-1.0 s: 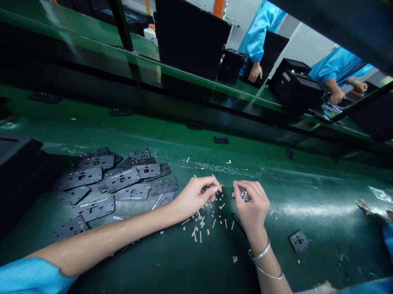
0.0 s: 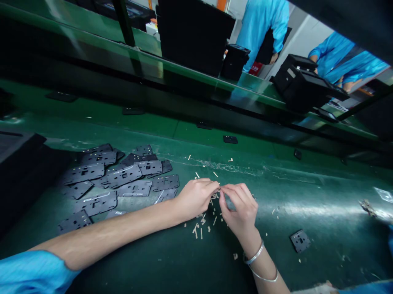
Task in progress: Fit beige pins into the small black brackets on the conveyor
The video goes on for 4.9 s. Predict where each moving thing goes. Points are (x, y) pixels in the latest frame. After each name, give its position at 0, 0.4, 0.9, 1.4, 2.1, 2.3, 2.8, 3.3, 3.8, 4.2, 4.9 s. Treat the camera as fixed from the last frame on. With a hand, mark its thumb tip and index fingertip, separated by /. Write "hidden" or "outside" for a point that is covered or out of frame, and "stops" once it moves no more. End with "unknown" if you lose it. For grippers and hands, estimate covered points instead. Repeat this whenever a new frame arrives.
small black bracket: (204, 126) (204, 126) (204, 126) (212, 148) (226, 195) (227, 202) stops
tiny beige-backed black pin strip: (219, 188) (222, 193) (223, 196) (230, 189) (238, 186) (235, 188) (231, 190) (231, 190) (231, 189) stops
left hand: (213, 188)/(216, 195) (223, 191)/(215, 197) (221, 193)/(216, 204) (223, 130)/(221, 124) (229, 194)/(220, 188) (228, 200)/(221, 196) (223, 201)/(219, 201) (223, 201)/(220, 202) (223, 202)/(218, 202) (224, 202)/(219, 203) (226, 202)/(224, 200)
right hand: (224, 193)/(218, 192) (228, 192)/(225, 190) (226, 198)/(226, 200) (234, 188)/(232, 194) (238, 189)/(238, 193) (235, 191)/(236, 194) (231, 193)/(232, 194) (232, 194)/(232, 195) (231, 192)/(232, 194) (231, 192)/(231, 194) (234, 189)/(232, 191)

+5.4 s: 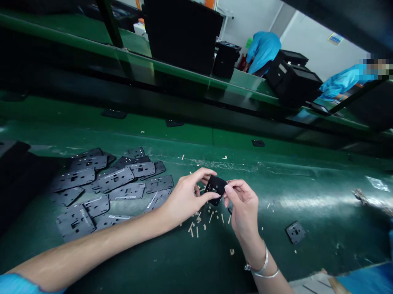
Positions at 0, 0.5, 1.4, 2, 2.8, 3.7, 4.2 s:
small black bracket: (216, 189) (212, 189) (217, 140) (223, 138) stops
tiny beige-backed black pin strip: hidden hidden hidden (236, 184) (212, 184) stops
left hand: (217, 194)/(217, 178) (216, 196)/(221, 172) (209, 148)/(214, 136) (209, 174)/(215, 174) (216, 180)/(210, 191) (213, 186)/(215, 194) (213, 185)/(216, 192)
right hand: (226, 186)/(227, 187) (222, 191)/(224, 193) (245, 173)/(243, 176) (239, 184)/(237, 183) (217, 188)/(209, 188) stops

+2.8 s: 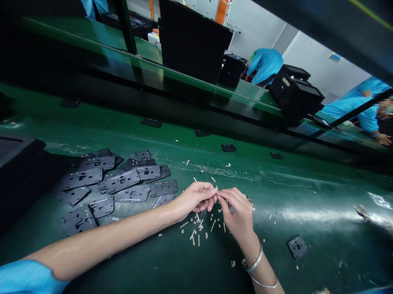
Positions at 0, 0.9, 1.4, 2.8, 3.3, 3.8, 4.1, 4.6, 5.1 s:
left hand: (221, 188)/(215, 199) (218, 195)/(220, 203) (218, 193)/(221, 201) (218, 196)/(218, 203) stops
right hand: (221, 197)/(214, 196) (221, 199)/(217, 196) (223, 199)/(217, 197) (223, 198)/(221, 198) stops

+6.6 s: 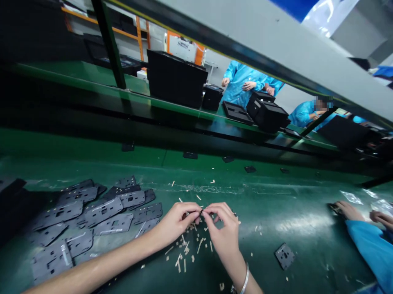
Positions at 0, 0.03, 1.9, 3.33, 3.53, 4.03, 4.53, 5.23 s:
small black bracket: (190, 155) (190, 155) (214, 187) (176, 190) stops
small black bracket: (128, 148) (128, 148) (128, 148) (181, 168) (198, 189) (206, 202) (199, 213) (200, 217)
tiny beige-backed black pin strip: (202, 211) (202, 211) hidden hidden (235, 212) (219, 198) (214, 194) (208, 197)
left hand: (201, 211)/(200, 224) (201, 211)/(200, 224) (204, 189)/(208, 184) (185, 164)/(184, 164) (201, 191)/(199, 188) (205, 203)/(199, 202) (201, 202)/(192, 204) (201, 207)/(191, 211)
right hand: (207, 213)/(204, 215) (207, 212)/(204, 215) (237, 235)/(236, 236) unknown

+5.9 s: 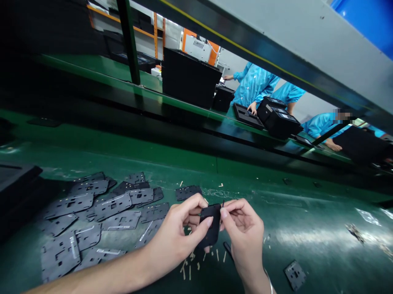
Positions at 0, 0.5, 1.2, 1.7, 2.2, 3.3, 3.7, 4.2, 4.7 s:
small black bracket: (209, 225) (210, 223) (210, 210) (209, 211) (213, 212) (202, 156) stops
tiny beige-backed black pin strip: hidden hidden hidden hidden hidden hidden (228, 216) (216, 208) (210, 209)
left hand: (218, 218)/(208, 221) (216, 215)/(205, 218) (216, 222)/(214, 189) (210, 219)/(212, 191) (202, 212)/(218, 196) (203, 196)/(209, 190) (226, 223)/(226, 227) (218, 205)/(214, 215) (211, 200)/(205, 215)
right hand: (221, 208)/(223, 215) (223, 205)/(221, 200) (219, 212)/(219, 216) (220, 215)/(220, 218) (219, 219)/(220, 218) (220, 208)/(217, 211) (228, 211)/(230, 215) (221, 211)/(221, 211) (215, 216)/(208, 215)

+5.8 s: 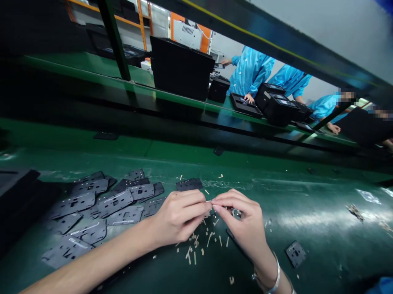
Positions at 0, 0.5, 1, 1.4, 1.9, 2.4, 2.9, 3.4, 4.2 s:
small black bracket: (106, 136) (106, 136) (106, 136) (106, 136) (106, 136) (106, 136) (106, 136) (140, 138) (202, 230)
tiny beige-backed black pin strip: (210, 203) (211, 202) (213, 202) (211, 194) (210, 202) (208, 200) (211, 208) (223, 195) (223, 198)
left hand: (206, 209)/(212, 215) (207, 206)/(212, 213) (208, 207)/(212, 215) (207, 195)/(210, 202) (208, 204)/(211, 210) (207, 197)/(203, 205) (202, 188)/(202, 198) (149, 132)/(151, 127) (214, 214)/(206, 215)
right hand: (216, 205)/(211, 208) (216, 205)/(211, 208) (218, 205)/(214, 206) (220, 202)/(213, 199) (215, 207)/(208, 207) (219, 205)/(210, 202) (219, 211)/(214, 213) (226, 198)/(227, 204) (221, 202)/(223, 207)

